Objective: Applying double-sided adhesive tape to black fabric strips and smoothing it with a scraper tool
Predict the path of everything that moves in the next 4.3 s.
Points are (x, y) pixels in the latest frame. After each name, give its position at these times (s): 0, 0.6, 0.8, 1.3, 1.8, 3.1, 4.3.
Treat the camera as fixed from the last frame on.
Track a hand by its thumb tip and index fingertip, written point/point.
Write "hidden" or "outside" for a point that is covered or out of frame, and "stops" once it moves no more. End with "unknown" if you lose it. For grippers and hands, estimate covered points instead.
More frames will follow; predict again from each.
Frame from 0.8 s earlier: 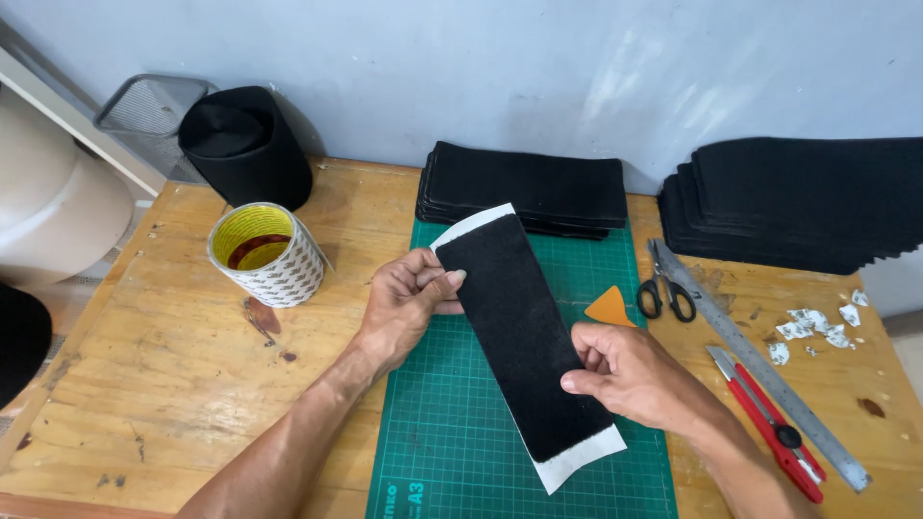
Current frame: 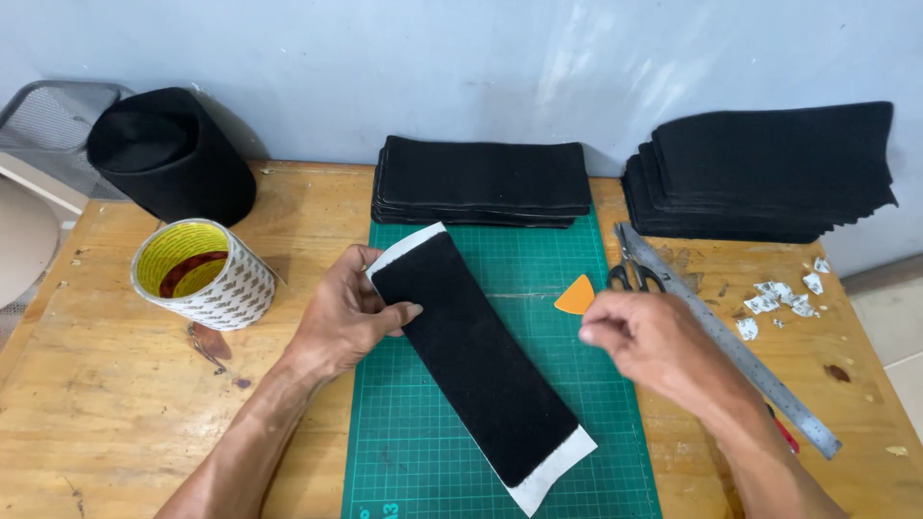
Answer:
black fabric strip with white tape backing: (476, 360) (467, 353) (474, 353) (482, 353) (486, 351) (469, 327) (474, 377)
left hand: (416, 312)/(401, 269) (400, 315)/(380, 266) (405, 313)/(386, 262) (411, 318)/(395, 266) (411, 317)/(396, 264) (381, 289)/(368, 251) (395, 286)/(404, 274)
right hand: (596, 340)/(586, 336) (573, 319)/(568, 317) (524, 339)/(523, 318) (533, 336)/(531, 296) (568, 319)/(560, 287) (550, 373)/(540, 345) (673, 284)/(662, 287)

